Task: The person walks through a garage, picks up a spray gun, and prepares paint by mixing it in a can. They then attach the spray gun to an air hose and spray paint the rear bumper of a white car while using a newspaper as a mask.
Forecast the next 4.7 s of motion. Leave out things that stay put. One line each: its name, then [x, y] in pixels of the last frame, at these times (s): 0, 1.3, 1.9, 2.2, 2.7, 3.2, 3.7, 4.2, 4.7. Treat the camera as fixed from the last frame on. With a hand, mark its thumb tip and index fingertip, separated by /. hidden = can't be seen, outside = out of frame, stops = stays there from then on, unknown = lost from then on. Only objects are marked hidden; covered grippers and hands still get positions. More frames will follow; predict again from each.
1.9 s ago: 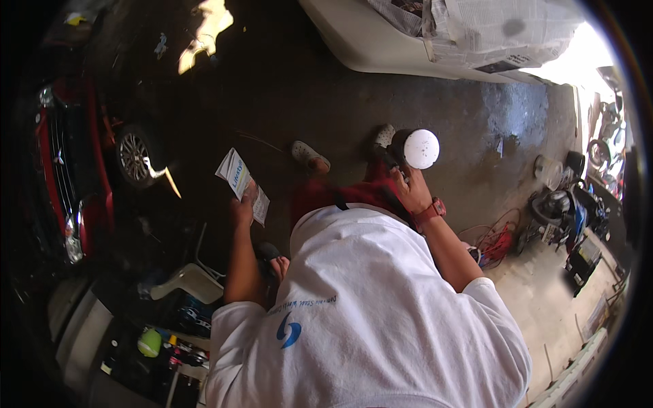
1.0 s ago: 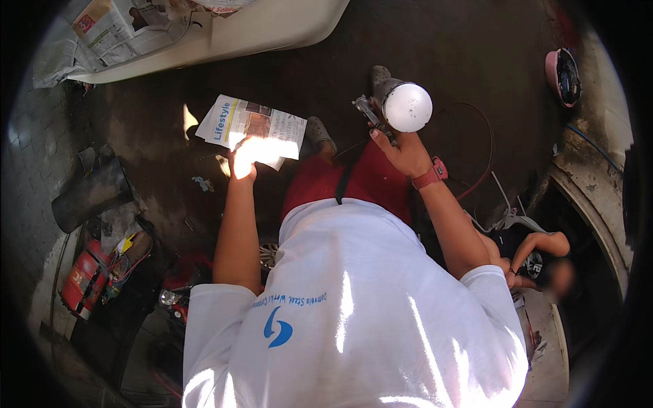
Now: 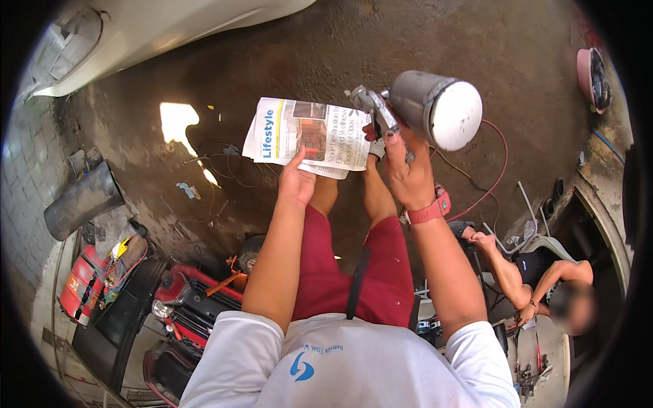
metal spray gun with white-lidded cup: [406, 114] [367, 44] [345, 40] [377, 40] [388, 44] [344, 42] [356, 39] [339, 35] [329, 42]
folded Lifestyle newspaper: [309, 137] [360, 76] [330, 80] [235, 78] [273, 17] [265, 14] [274, 10] [278, 15] [352, 108]
red air hose: [504, 168] [455, 146] [461, 149] [457, 152] [436, 166] [421, 179] [418, 181] hidden hidden
left hand: [301, 145]/[307, 144] [362, 84]/[367, 78] [341, 84]/[342, 76] [250, 101]/[212, 102] [269, 34]/[264, 22] [274, 25]/[276, 14] [277, 24]/[276, 13] [285, 31]/[281, 19] [350, 91]/[353, 83]
right hand: [383, 131]/[379, 109] [364, 46]/[347, 52] [341, 46]/[330, 58] [374, 42]/[353, 43] [390, 50]/[360, 43] [333, 52]/[311, 50] [352, 44]/[325, 47] [337, 45]/[316, 49] [330, 47]/[308, 53]

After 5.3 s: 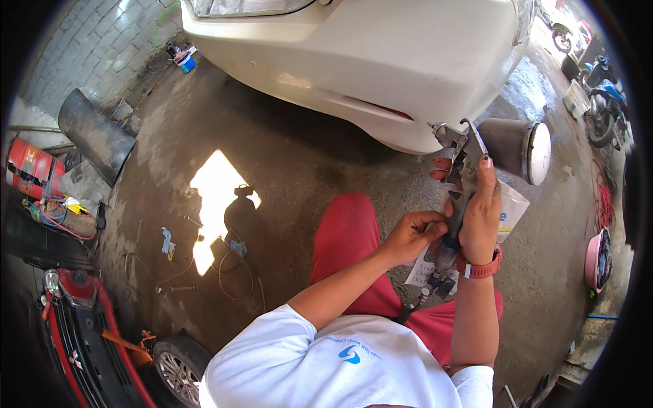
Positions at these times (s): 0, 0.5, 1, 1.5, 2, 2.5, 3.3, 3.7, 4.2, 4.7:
metal spray gun with white-lidded cup: [480, 158] [514, 170] [503, 160] [485, 139] [516, 160] [509, 138] [539, 136] [558, 138] [558, 131] [571, 125]
folded Lifestyle newspaper: [467, 233] [374, 145] [393, 131] stops
red air hose: hidden hidden [424, 298] [507, 335] [434, 306] [440, 312] [458, 320] [462, 317] [473, 320] [469, 308]
left hand: [445, 227]/[449, 228] [367, 170]/[324, 127] [383, 145]/[388, 144] [392, 143]/[393, 132] [389, 142]/[393, 138] [390, 142]/[391, 137] [388, 143]/[390, 137] [389, 143]/[391, 137] [388, 142]/[391, 138] [388, 141]/[393, 143]
right hand: [489, 157]/[455, 155] [526, 169]/[492, 156] [509, 160]/[475, 156] [485, 141]/[448, 143] [526, 156]/[490, 151] [517, 132]/[477, 133] [555, 128]/[513, 121] [573, 129]/[536, 119] [575, 120]/[539, 114] [582, 112]/[553, 106]

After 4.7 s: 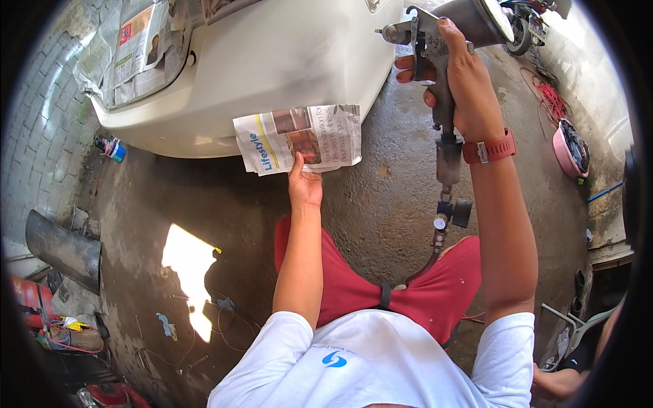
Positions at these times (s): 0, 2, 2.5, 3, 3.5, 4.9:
metal spray gun with white-lidded cup: [441, 43] [383, 123] [396, 117] [408, 109] [377, 100] [438, 76]
red air hose: [420, 271] [492, 282] [491, 279] [398, 285] hidden [413, 281]
right hand: [443, 22]/[414, 37] [381, 128]/[352, 147] [398, 116]/[369, 137] [415, 99]/[379, 122] [376, 97]/[349, 128] [446, 56]/[410, 69]

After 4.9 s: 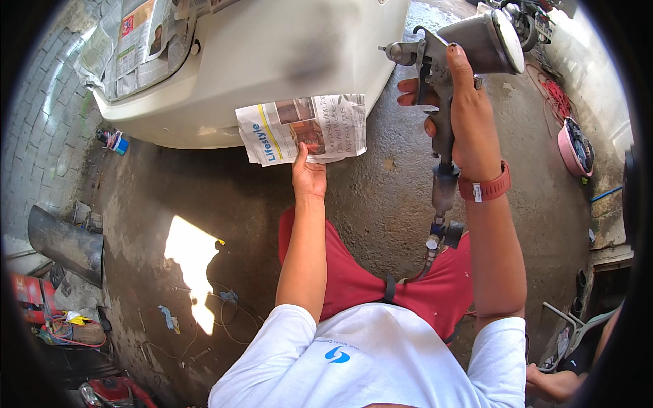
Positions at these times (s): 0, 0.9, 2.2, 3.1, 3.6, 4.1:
metal spray gun with white-lidded cup: [446, 66] [443, 50] [431, 73] [381, 105] [412, 118] [445, 135]
folded Lifestyle newspaper: [302, 129] [302, 129] [301, 129] [299, 130] [301, 129] [304, 147]
red air hose: [418, 275] [421, 275] [417, 278] [499, 272] stops
left hand: [301, 144]/[305, 140] [301, 143]/[302, 138] [299, 143]/[304, 140] [299, 144]/[306, 143] [300, 145]/[305, 142] [301, 157]/[306, 155]
right hand: [455, 46]/[418, 59] [454, 24]/[416, 40] [441, 53]/[405, 68] [380, 104]/[353, 138] [416, 115]/[385, 140] [443, 137]/[415, 137]

